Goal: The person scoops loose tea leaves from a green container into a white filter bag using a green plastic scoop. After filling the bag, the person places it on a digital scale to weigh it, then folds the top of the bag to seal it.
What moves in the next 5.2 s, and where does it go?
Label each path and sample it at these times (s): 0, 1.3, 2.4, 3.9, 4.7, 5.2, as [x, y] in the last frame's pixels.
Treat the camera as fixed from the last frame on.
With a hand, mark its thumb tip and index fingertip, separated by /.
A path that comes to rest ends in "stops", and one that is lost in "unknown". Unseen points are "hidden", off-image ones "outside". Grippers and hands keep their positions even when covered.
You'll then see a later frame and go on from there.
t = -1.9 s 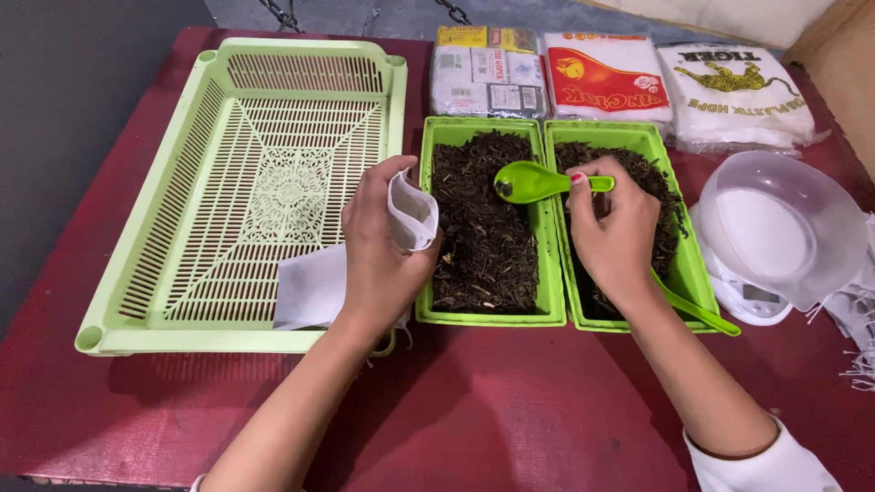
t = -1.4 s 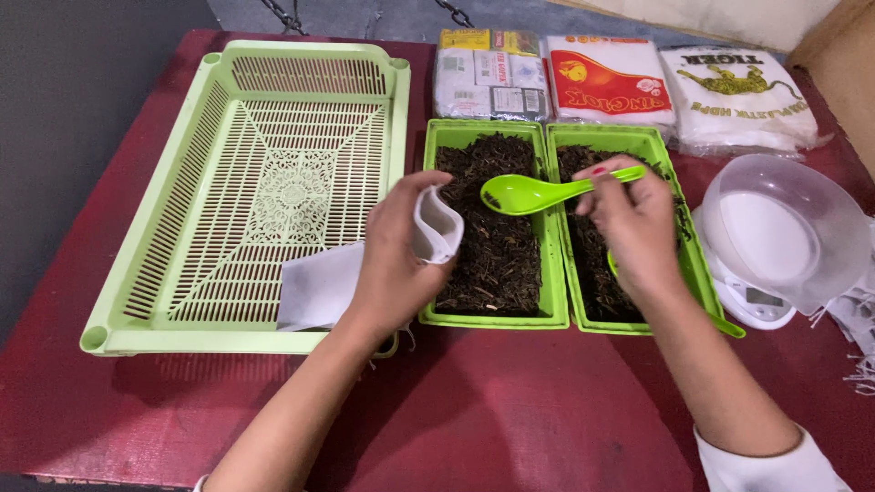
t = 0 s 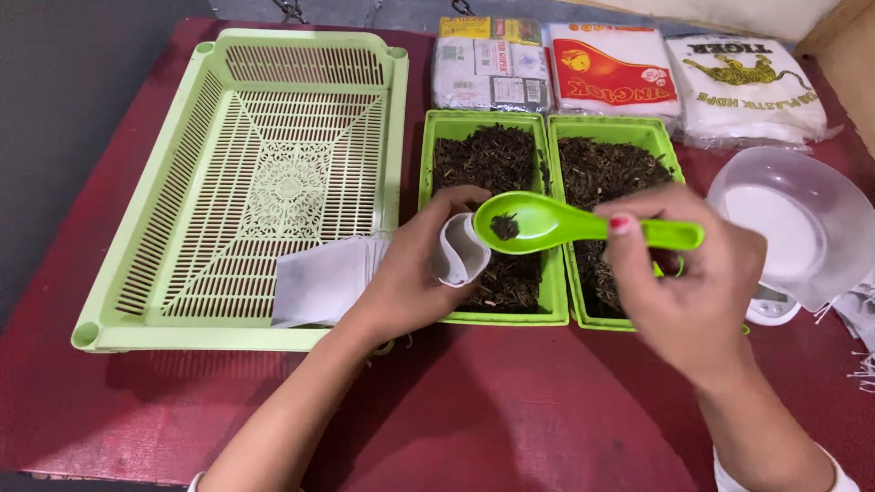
green plastic scoop: [574, 224] [592, 177] [520, 198] [519, 195] [528, 190] [529, 194]
white filter bag: [461, 250] [408, 250] [377, 211] [395, 213] stops
left hand: [478, 267]/[490, 203] [399, 263]/[443, 172] [402, 216]/[373, 148] [420, 219]/[396, 151] [421, 220]/[401, 154] [422, 220]/[403, 154]
right hand: [621, 212]/[606, 212] [629, 200]/[616, 189] [532, 206]/[530, 202] [532, 211]/[520, 204] [552, 199]/[540, 193] [549, 194]/[537, 192]

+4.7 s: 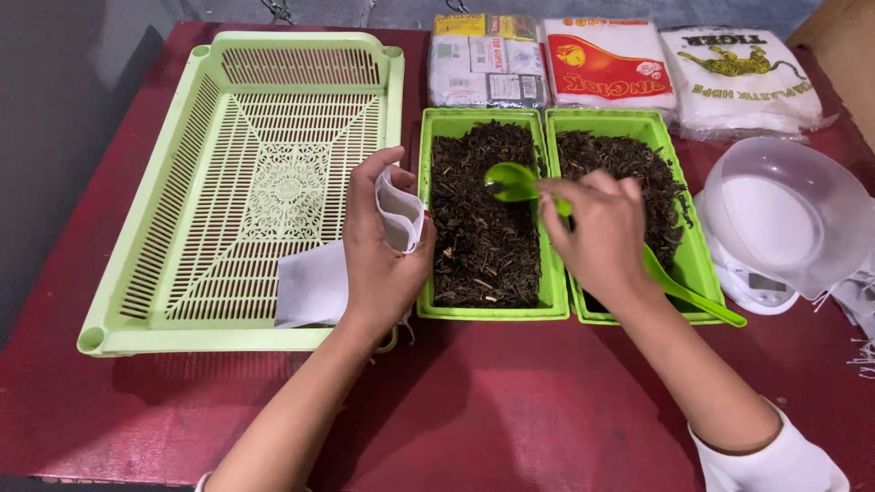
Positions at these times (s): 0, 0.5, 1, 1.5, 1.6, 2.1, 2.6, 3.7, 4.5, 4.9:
green plastic scoop: [528, 187] [530, 191] [557, 166] [573, 170] [572, 176] [556, 243] [513, 261] [523, 205] [502, 199] [502, 199]
white filter bag: [398, 212] [398, 213] [411, 214] [451, 235] [452, 233] [474, 246] [482, 256] [417, 235] [474, 260] [534, 199]
left hand: [422, 220]/[401, 154] [424, 220]/[403, 155] [429, 227]/[415, 153] [463, 254]/[471, 182] [465, 258]/[467, 187] [477, 279]/[488, 203] [470, 291]/[504, 209] [388, 252]/[462, 162] [468, 269]/[513, 194] [490, 251]/[490, 209]
right hand: [552, 195]/[540, 190] [549, 191]/[536, 189] [604, 165]/[572, 165] [628, 150]/[596, 158] [632, 146]/[598, 165] [601, 232]/[584, 238] [529, 278]/[532, 261] [545, 195]/[539, 193] [507, 265]/[494, 233] [559, 205]/[555, 187]

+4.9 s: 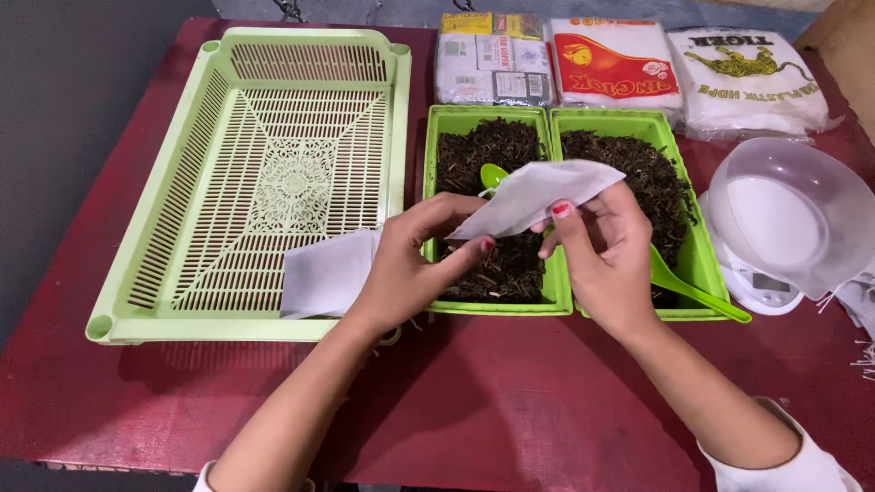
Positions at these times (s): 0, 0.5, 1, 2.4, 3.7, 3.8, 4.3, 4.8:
white filter bag: [537, 195] [536, 193] [534, 198] [489, 263] [491, 255] [489, 256] [486, 288] [485, 287]
left hand: [493, 247]/[493, 206] [477, 228]/[489, 213] [499, 252]/[488, 210] [465, 285]/[523, 246] [469, 284]/[521, 217] [472, 284]/[522, 218] [501, 313]/[537, 233] [500, 324]/[541, 240]
right hand: [562, 203]/[558, 184] [537, 214]/[544, 185] [530, 227]/[531, 196] [511, 257]/[536, 217] [498, 262]/[503, 259] [500, 267]/[505, 258] [508, 314]/[500, 291] [498, 337]/[513, 324]

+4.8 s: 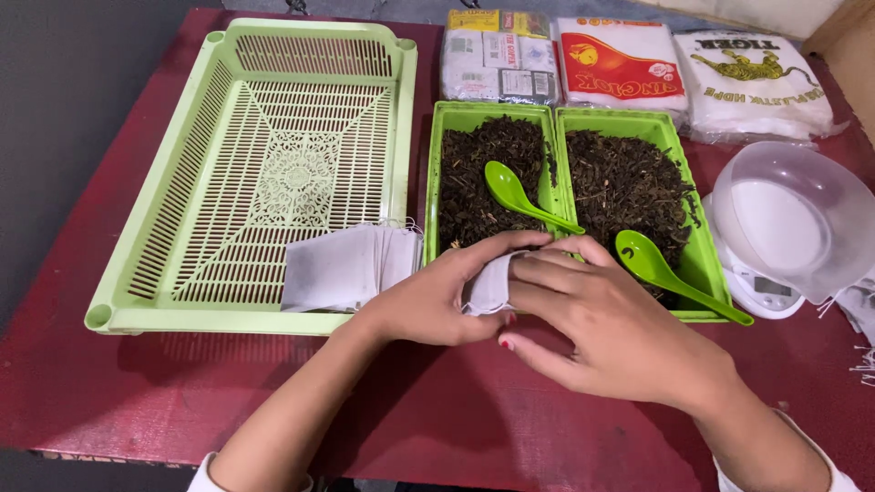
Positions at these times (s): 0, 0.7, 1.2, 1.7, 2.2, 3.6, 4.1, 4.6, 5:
green plastic scoop: [524, 204] [525, 205] [530, 201] [531, 177] [535, 185] [531, 185] [540, 179] [545, 176] [546, 170]
white filter bag: [489, 284] [412, 193] [441, 211] [407, 186] [439, 208] [446, 219] stops
left hand: [504, 322]/[547, 239] [430, 213]/[431, 149] [462, 242]/[459, 169] [419, 213]/[407, 137] [437, 247]/[451, 165] [450, 252]/[467, 185] [449, 252]/[468, 187] [449, 250]/[468, 185] [454, 246]/[467, 182]
right hand: [502, 335]/[518, 322] [561, 231]/[580, 212] [527, 215]/[530, 176] [550, 202]/[532, 191] [565, 192]/[550, 180] [549, 206]/[537, 190] [574, 183]/[556, 172] stops

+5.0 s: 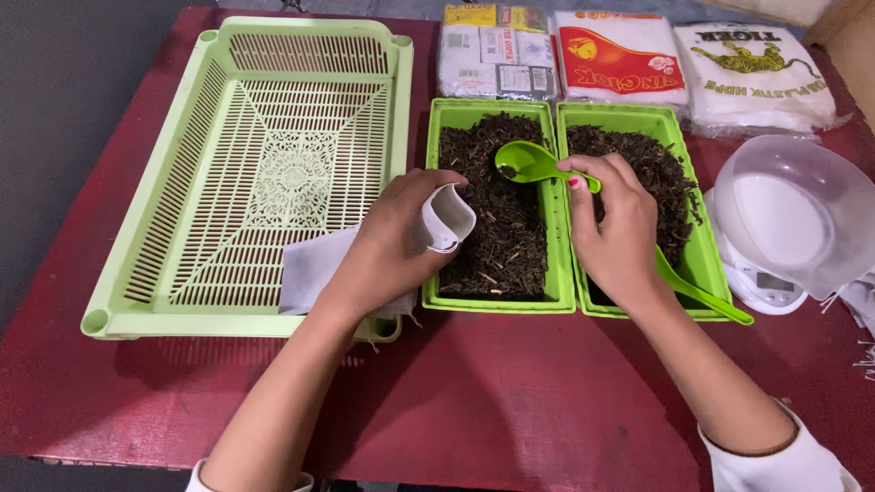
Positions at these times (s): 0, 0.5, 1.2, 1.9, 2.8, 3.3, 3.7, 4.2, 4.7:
green plastic scoop: [545, 167] [528, 168] [528, 186] [546, 166] [565, 180] [532, 217] [515, 223] [552, 165] [528, 191]
white filter bag: [446, 219] [444, 218] [445, 218] [445, 218] [441, 218] [445, 225] [443, 223] [422, 197] [425, 199]
left hand: [453, 245]/[466, 180] [447, 249]/[465, 182] [443, 249]/[467, 186] [445, 248]/[466, 184] [467, 237]/[471, 189] [473, 245]/[473, 183] [471, 242]/[466, 186] [458, 213]/[449, 170] [454, 211]/[444, 153]
right hand: [577, 179]/[560, 166] [551, 198]/[533, 188] [552, 195]/[539, 182] [593, 171]/[567, 162] [613, 207]/[593, 188] [571, 264]/[555, 232] [543, 285]/[531, 249] [580, 195]/[564, 177] [543, 212]/[536, 197]

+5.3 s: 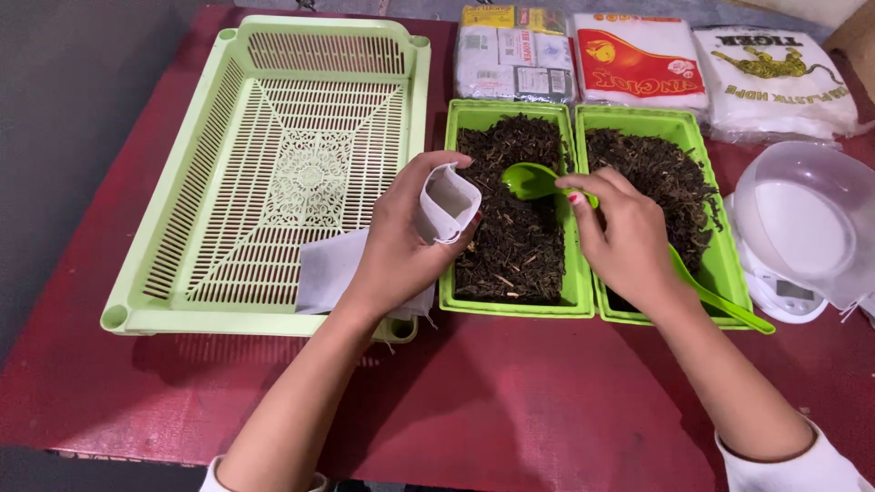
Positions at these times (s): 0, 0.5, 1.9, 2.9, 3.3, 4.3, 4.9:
green plastic scoop: [547, 184] [558, 175] [539, 182] [532, 179] [541, 171] [563, 164] [562, 171]
right hand: [579, 194]/[558, 181] [600, 180]/[575, 169] [561, 204]/[547, 193] [551, 210]/[541, 197] [556, 200]/[546, 188] [605, 172]/[583, 163] [616, 168]/[588, 164]

